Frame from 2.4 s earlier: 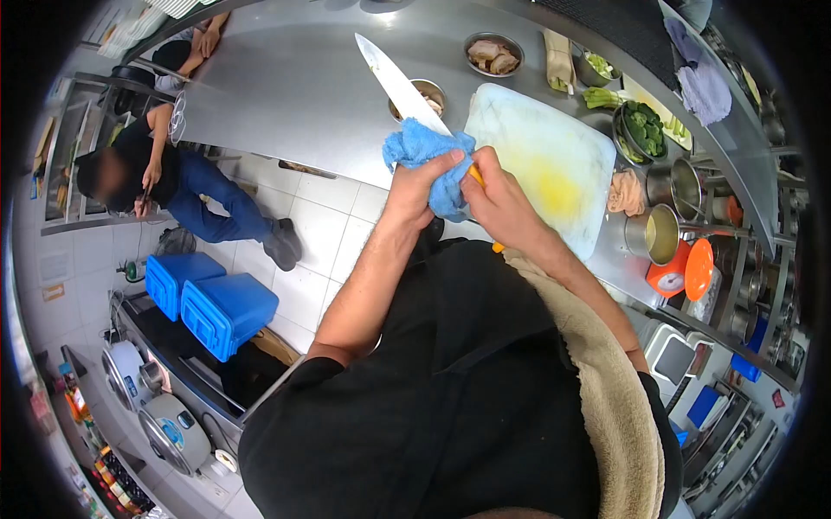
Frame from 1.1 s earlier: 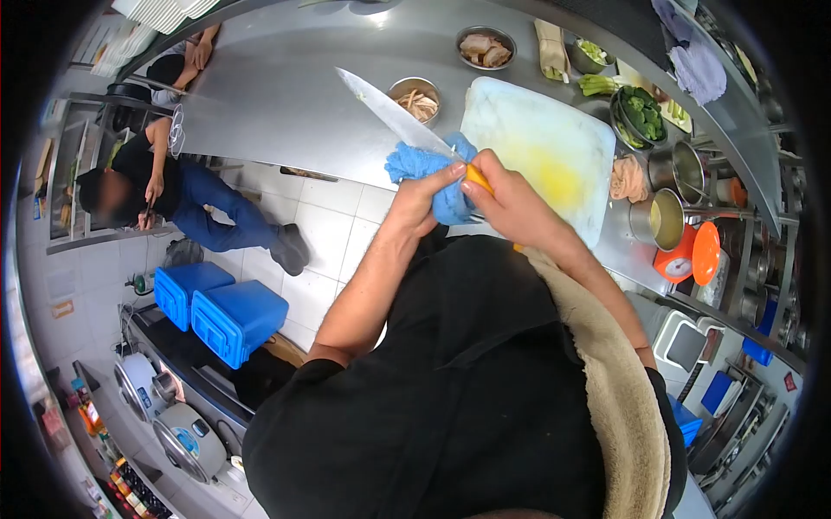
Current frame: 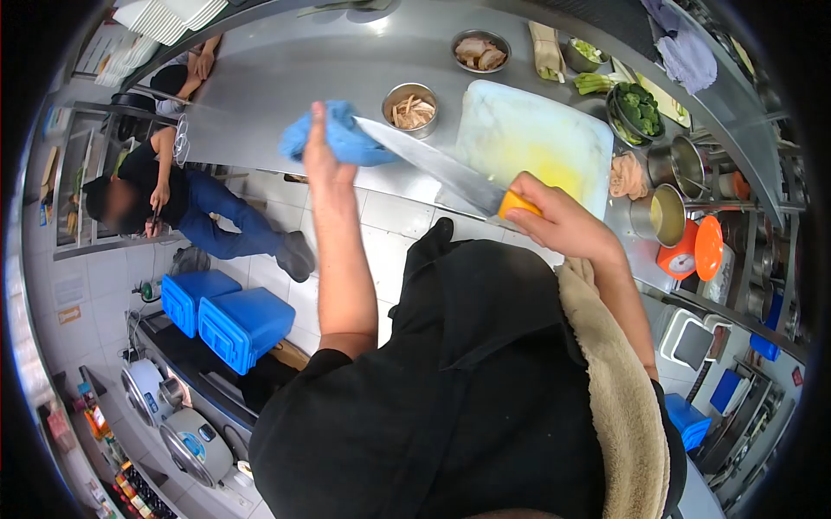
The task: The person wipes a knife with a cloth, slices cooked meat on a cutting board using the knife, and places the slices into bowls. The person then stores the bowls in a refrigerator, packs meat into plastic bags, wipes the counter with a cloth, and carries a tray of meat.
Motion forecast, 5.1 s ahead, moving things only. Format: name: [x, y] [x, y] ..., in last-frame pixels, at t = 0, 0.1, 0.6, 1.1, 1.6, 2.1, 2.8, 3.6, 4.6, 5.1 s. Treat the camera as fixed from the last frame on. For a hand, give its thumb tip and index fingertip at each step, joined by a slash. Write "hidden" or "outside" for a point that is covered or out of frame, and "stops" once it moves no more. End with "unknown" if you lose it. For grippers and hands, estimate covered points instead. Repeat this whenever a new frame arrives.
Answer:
chef's knife with yellow handle: [448, 171] [474, 157] [408, 139] [504, 197] [586, 201] [582, 188] [583, 189] [566, 195] [547, 177] [547, 205]
blue cloth: [335, 138] [316, 145] [430, 181] [352, 187] [350, 154] [343, 156] stops
piece of pale cooked meat: hidden hidden hidden hidden hidden [477, 47] [524, 105] [540, 175] stops
left hand: [317, 108]/[327, 108] [298, 116]/[314, 114] [454, 158]/[454, 159] [352, 158]/[353, 161] [364, 159]/[328, 142] [467, 56]/[474, 38] [515, 114]/[526, 93] [536, 185]/[544, 157] [531, 191]/[536, 163] [531, 190]/[533, 166]
right hand: [511, 213]/[518, 204] [530, 210]/[534, 198] [492, 200]/[473, 178] [558, 243]/[550, 219] [584, 254]/[595, 240] [580, 240]/[593, 225] [584, 241]/[595, 228] [566, 240]/[575, 243] [548, 219]/[556, 220] [548, 253]/[557, 253]

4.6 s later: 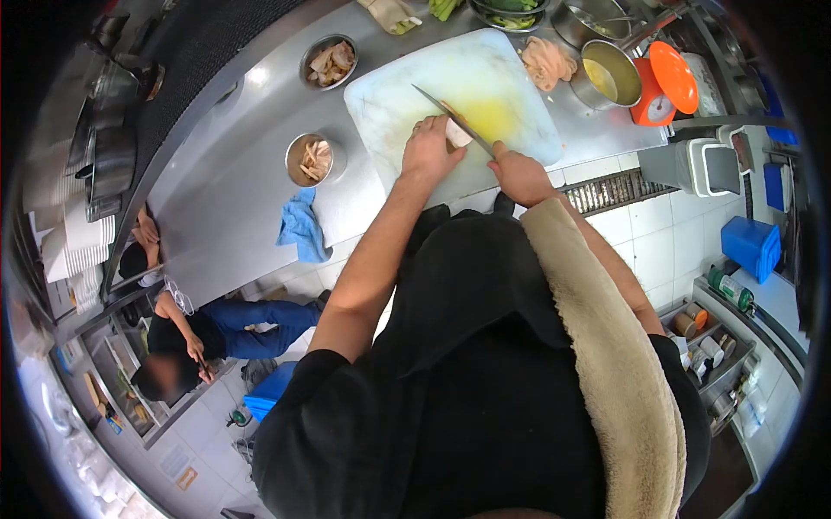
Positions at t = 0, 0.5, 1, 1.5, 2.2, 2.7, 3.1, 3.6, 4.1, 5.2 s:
chef's knife with yellow handle: [465, 127] [484, 153] [472, 139] [460, 137] [474, 153] [459, 142] [470, 140] [482, 145] [457, 127] [494, 125]
piece of pale cooked meat: [456, 130] [454, 128] [454, 129] [455, 128] [455, 131] [455, 129] [461, 122] [464, 117] stops
left hand: [460, 151]/[445, 122] [460, 150]/[445, 127] [459, 153]/[440, 127] [456, 152]/[443, 128] [439, 139]/[435, 131] [441, 138]/[438, 132] [443, 136]/[441, 128] [445, 129]/[440, 124] [445, 128]/[441, 120] [450, 116]/[447, 98]
right hand: [494, 166]/[503, 160] [515, 197]/[524, 190] [505, 181]/[516, 173] [489, 177]/[498, 169] [508, 192]/[519, 185] [494, 179]/[500, 170] [499, 173]/[511, 164] [512, 187]/[528, 181] [482, 167]/[495, 159] [517, 170]/[532, 166]

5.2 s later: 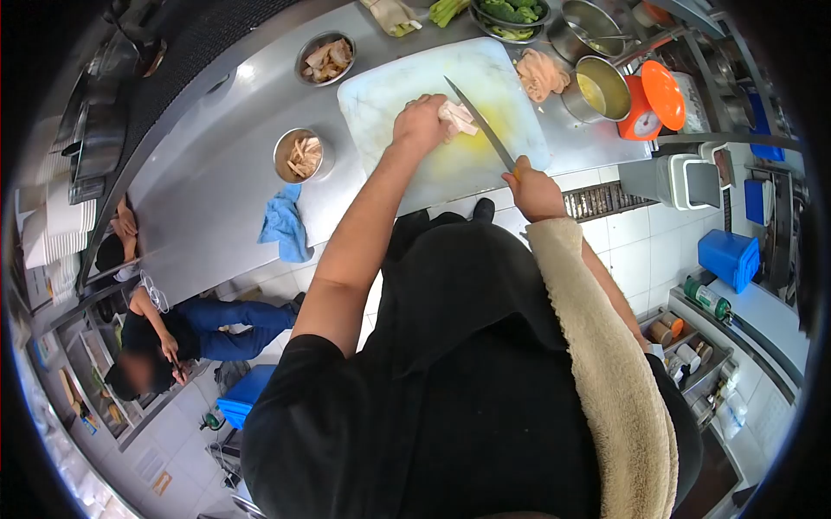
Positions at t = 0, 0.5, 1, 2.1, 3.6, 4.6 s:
chef's knife with yellow handle: [487, 131] [480, 144] [451, 157] [446, 159] [513, 158] [512, 161]
left hand: [444, 120]/[442, 102] [427, 148]/[425, 138] [413, 150]/[410, 131] [410, 140]/[408, 137] [454, 129]/[452, 121] [447, 128]/[444, 127]
right hand: [507, 176]/[522, 173] [504, 188]/[520, 183] [480, 198]/[496, 189] [477, 196]/[489, 188] [546, 209]/[559, 205] [546, 204]/[559, 200]

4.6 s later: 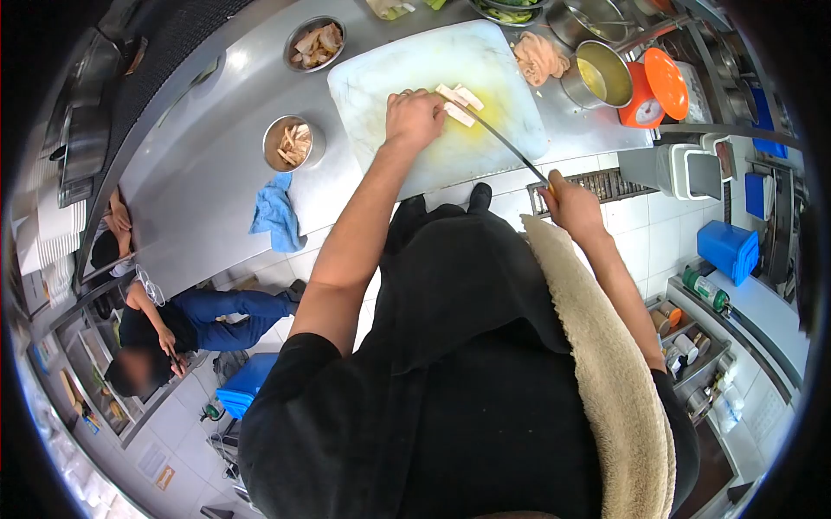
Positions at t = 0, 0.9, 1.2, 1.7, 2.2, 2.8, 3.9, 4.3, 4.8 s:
chef's knife with yellow handle: [509, 147] [500, 137] [485, 132] [499, 139] [461, 134] [454, 148] [503, 125] [496, 112] [501, 128]
piece of pale cooked meat: [457, 105] [457, 104] [456, 103] [457, 102] [447, 103] [438, 107] [440, 110] [464, 97] [439, 108]
left hand: [441, 113]/[438, 112] [442, 112]/[442, 109] [442, 112]/[442, 112] [443, 111]/[442, 113] [428, 120]/[428, 119] [427, 138]/[430, 130] [466, 101]/[462, 93] stops
right hand: [544, 191]/[557, 188] [534, 176]/[547, 166] [518, 171]/[531, 162] [536, 179]/[546, 168] [497, 174]/[507, 165] [488, 178]/[500, 166] [532, 169]/[544, 163] [526, 156]/[538, 149] [530, 174]/[544, 167]

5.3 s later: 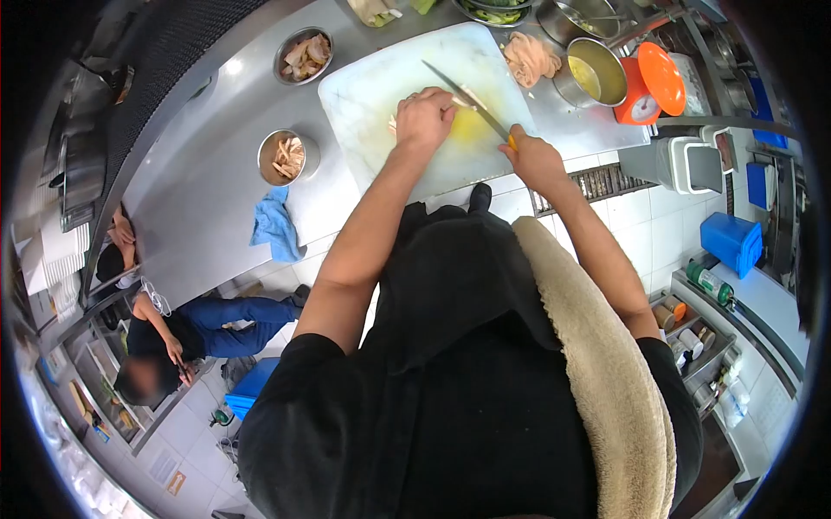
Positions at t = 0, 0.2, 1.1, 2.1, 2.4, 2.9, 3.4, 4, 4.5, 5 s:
chef's knife with yellow handle: [478, 109] [480, 118] [441, 94] [439, 97] [450, 110] [426, 88] [446, 92] [444, 106] [411, 115] [442, 120]
piece of pale cooked meat: [460, 101] [450, 101] [450, 103] [448, 104] [446, 103] [446, 104] [442, 108] [444, 109] [445, 105] [449, 104]
left hand: [452, 107]/[448, 100] [432, 103]/[428, 93] [427, 103]/[431, 95] [428, 102]/[428, 98] [427, 102]/[428, 98] [428, 103]/[431, 100] [422, 110]/[424, 104] [415, 137]/[414, 124] [442, 133]/[442, 117] [437, 134]/[433, 112]
right hand: [503, 147]/[518, 141] [509, 159]/[524, 153] [469, 128]/[482, 118] [468, 133]/[482, 125] [477, 147]/[492, 140] [451, 125]/[463, 116] [470, 130]/[484, 119] [481, 144]/[497, 133] [463, 156]/[473, 138] [481, 158]/[493, 143]

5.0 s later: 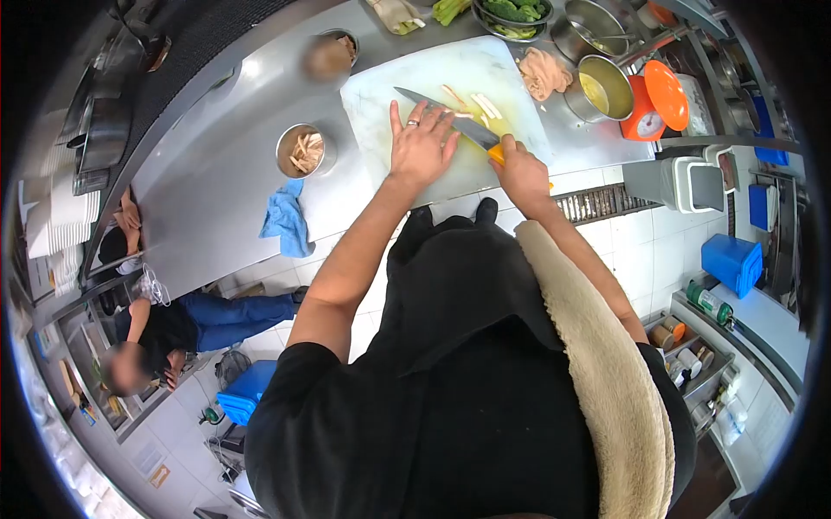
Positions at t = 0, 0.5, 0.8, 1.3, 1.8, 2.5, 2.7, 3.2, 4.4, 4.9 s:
chef's knife with yellow handle: [460, 125] [505, 124] [475, 153] [462, 162] [418, 164] [338, 145] [353, 131] [483, 119] stops
piece of pale cooked meat: [467, 109] [467, 114] [438, 131] [445, 131] [393, 122] [302, 150] stops
chunk of browned cooked meat: hidden hidden hidden hidden hidden hidden hidden hidden [341, 54] [389, 96]
left hand: [455, 136]/[452, 116] [430, 115]/[418, 89] [419, 133]/[399, 113] [463, 132]/[443, 109] [401, 121]/[396, 110] [264, 145]/[270, 139] [274, 150]/[270, 147] [348, 157]/[346, 145] [335, 52]/[331, 41] [385, 84]/[380, 85]
right hand: [495, 163]/[507, 149] [525, 169]/[539, 163] [500, 184]/[512, 179] [477, 197]/[483, 209] [430, 194]/[444, 201] [368, 174]/[384, 165] [377, 162]/[396, 155] [500, 161]/[513, 167] [502, 158]/[516, 164] [502, 161]/[517, 161]

